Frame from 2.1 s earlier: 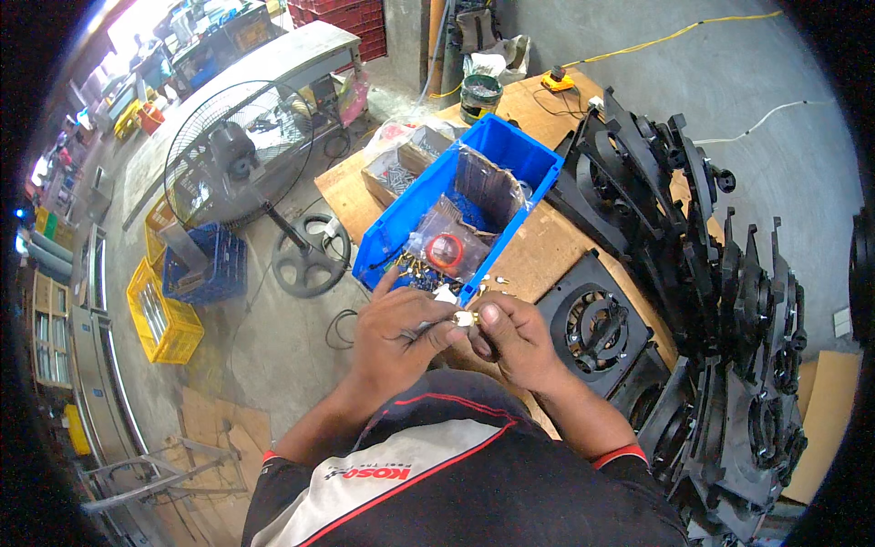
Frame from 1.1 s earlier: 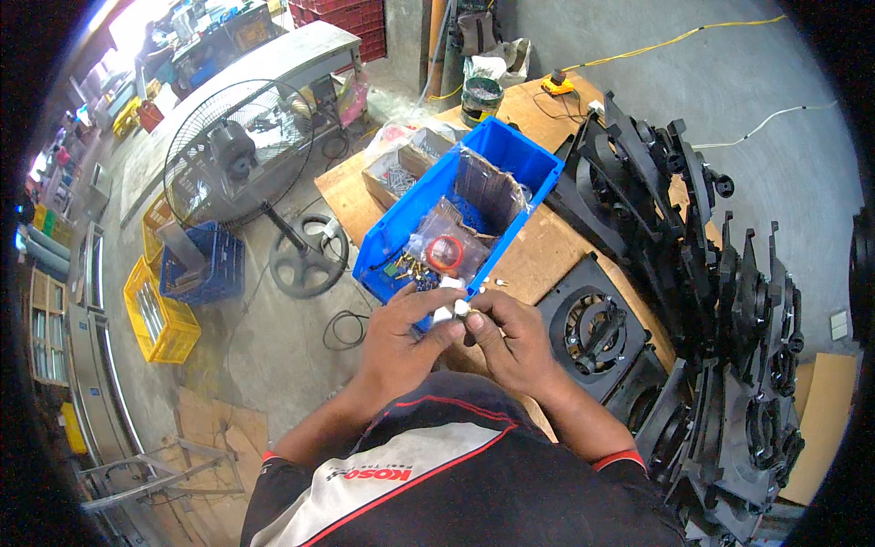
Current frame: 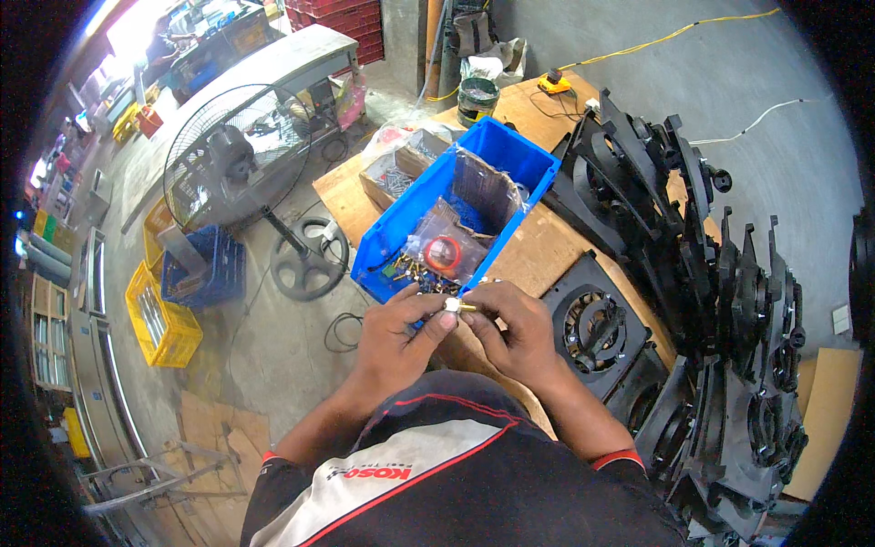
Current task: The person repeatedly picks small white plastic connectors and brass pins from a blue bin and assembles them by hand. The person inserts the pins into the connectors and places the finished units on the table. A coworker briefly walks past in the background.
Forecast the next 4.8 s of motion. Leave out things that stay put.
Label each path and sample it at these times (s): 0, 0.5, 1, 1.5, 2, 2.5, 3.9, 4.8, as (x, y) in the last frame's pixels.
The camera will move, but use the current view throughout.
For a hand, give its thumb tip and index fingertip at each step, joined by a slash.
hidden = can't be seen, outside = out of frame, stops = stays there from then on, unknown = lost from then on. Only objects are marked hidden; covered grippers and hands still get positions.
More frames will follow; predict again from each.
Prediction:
white thread seal tape roll: hidden hidden hidden (448, 306) (449, 340) (449, 377) hidden hidden
brass hose fitting: (459, 306) (471, 296) (463, 292) (469, 295) (471, 303) (476, 301) (473, 333) (468, 346)
left hand: (451, 318)/(451, 302) (466, 310)/(462, 295) (460, 301)/(458, 289) (462, 308)/(458, 292) (465, 321)/(452, 321) (463, 327)/(459, 353) (470, 350)/(456, 333) (464, 357)/(462, 346)
right hand: (466, 318)/(467, 301) (474, 308)/(480, 293) (469, 296)/(470, 296) (479, 278)/(473, 311) (482, 290)/(474, 312) (480, 304)/(482, 295) (477, 314)/(480, 345) (475, 333)/(473, 347)

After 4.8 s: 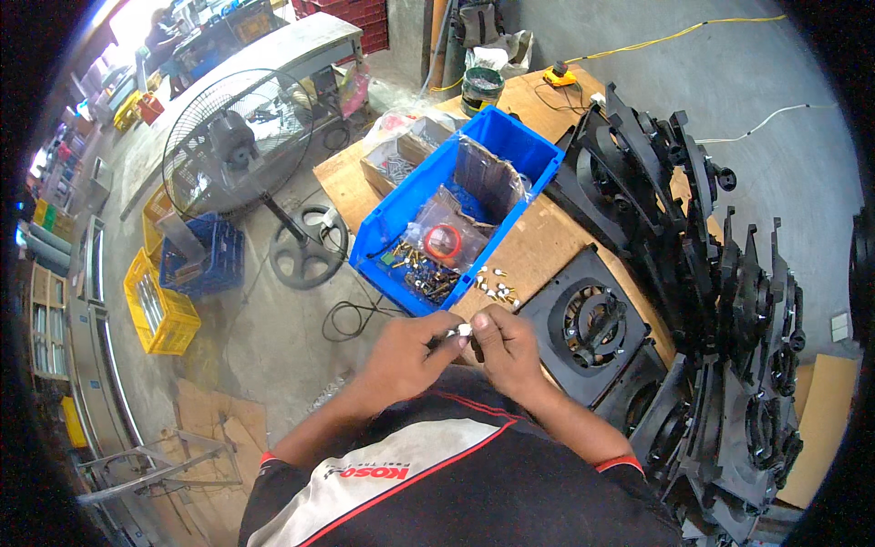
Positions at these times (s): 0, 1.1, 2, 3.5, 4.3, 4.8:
red tape roll: (442, 242) (442, 242) (465, 180) (435, 212) stops
clear plastic bag: (446, 228) (446, 228) (456, 241) (465, 209) stops
left hand: (461, 341)/(460, 329) (384, 316)/(384, 316) (368, 367)/(366, 369) (379, 340)/(377, 338) stops
right hand: (474, 316)/(471, 331) (492, 307)/(496, 303) (446, 234)/(447, 231) (465, 252)/(466, 248) (457, 253)/(458, 252) (450, 242)/(442, 241)

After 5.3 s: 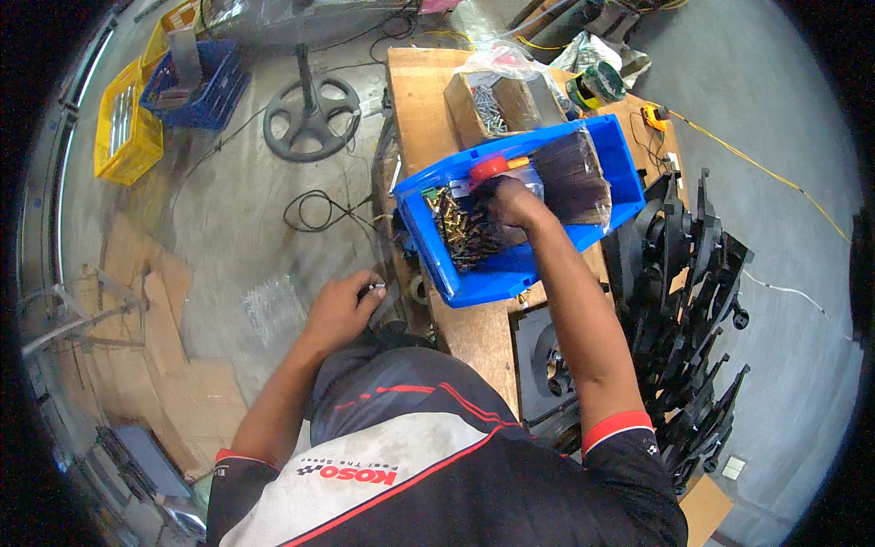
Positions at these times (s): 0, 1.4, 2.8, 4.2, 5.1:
red tape roll: (488, 170) (532, 172) (517, 171) (496, 180) (479, 198)
clear plastic bag: (520, 182) (558, 190) (548, 185) (527, 174) (517, 173)
left hand: (381, 294)/(375, 287) (382, 298)/(376, 292) (381, 296)/(375, 290) (405, 299)/(399, 290) (441, 265)/(438, 254)
right hand: (487, 210)/(486, 202) (495, 190)/(500, 162) (498, 195)/(515, 194) (496, 192)/(516, 165) (507, 180)/(520, 157)

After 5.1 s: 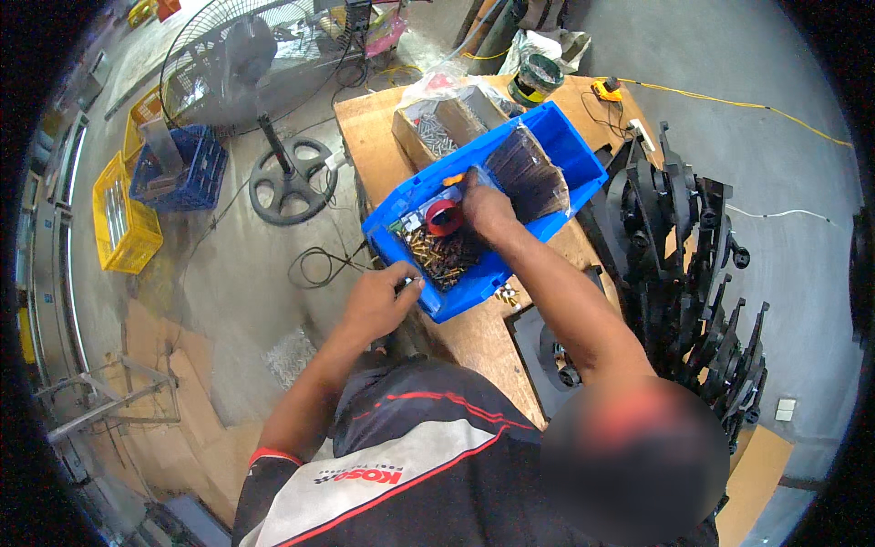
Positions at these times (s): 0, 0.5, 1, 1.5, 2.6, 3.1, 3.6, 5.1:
red tape roll: (443, 217) (452, 241) stops
clear plastic bag: (479, 185) (483, 187) (482, 167) (482, 185) hidden hidden hidden hidden
small cardboard divider: hidden hidden (472, 222) (464, 195) (474, 211) stops
orange-handled tool: (454, 179) (442, 191) (449, 202) stops
left hand: (418, 287)/(414, 278) (419, 294)/(414, 285) (409, 297)/(404, 291) (405, 293)/(395, 296) (394, 292)/(387, 290) (387, 292)/(380, 293) (383, 298)/(374, 302) (423, 305)/(423, 297)
right hand: (468, 194)/(475, 169) (466, 202)/(463, 171) (472, 187)/(465, 181) (437, 218)/(431, 211) (467, 191)/(468, 191) (480, 182)/(480, 179) (473, 194)/(480, 194) (453, 290)/(453, 269)

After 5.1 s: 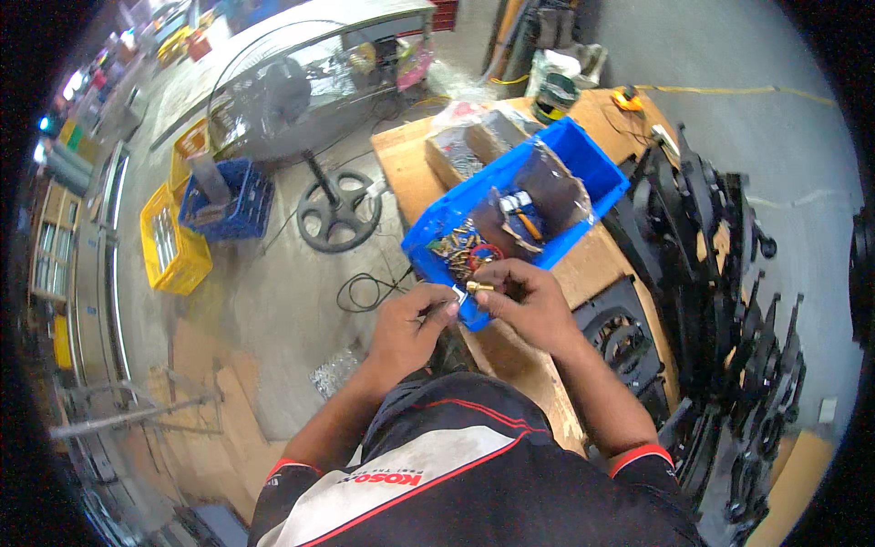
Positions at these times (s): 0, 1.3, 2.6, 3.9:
white thread seal tape roll: (457, 294) (603, 388) (568, 408) (597, 380)
brass hose fitting: (479, 287) (599, 404) (584, 392) (598, 408)
left hand: (452, 309)/(452, 302) (593, 402)/(594, 386) (579, 399)/(577, 381) (596, 407)/(591, 391)
right hand: (478, 293)/(478, 275) (594, 418)/(599, 406) (580, 399)/(581, 393) (591, 418)/(600, 399)

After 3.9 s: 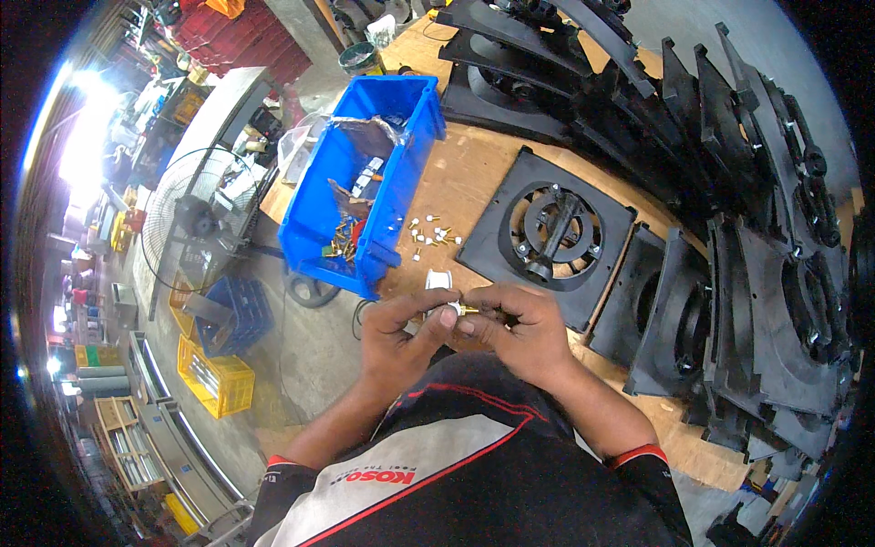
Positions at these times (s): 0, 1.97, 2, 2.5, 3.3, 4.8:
white thread seal tape roll: (439, 282) (438, 319) (442, 316) (453, 303) (438, 261) (447, 318)
brass hose fitting: (465, 310) (470, 295) (471, 293) (461, 285) (462, 280) (480, 278)
left hand: (452, 312)/(451, 295) (462, 312)/(454, 298) (463, 312)/(454, 297) (469, 312)/(460, 276) (481, 316)/(466, 251) (465, 315)/(466, 287)
right hand: (460, 326)/(462, 300) (467, 304)/(471, 287) (467, 303)/(471, 286) (466, 297)/(470, 290) (473, 266)/(451, 289) (484, 291)/(487, 276)

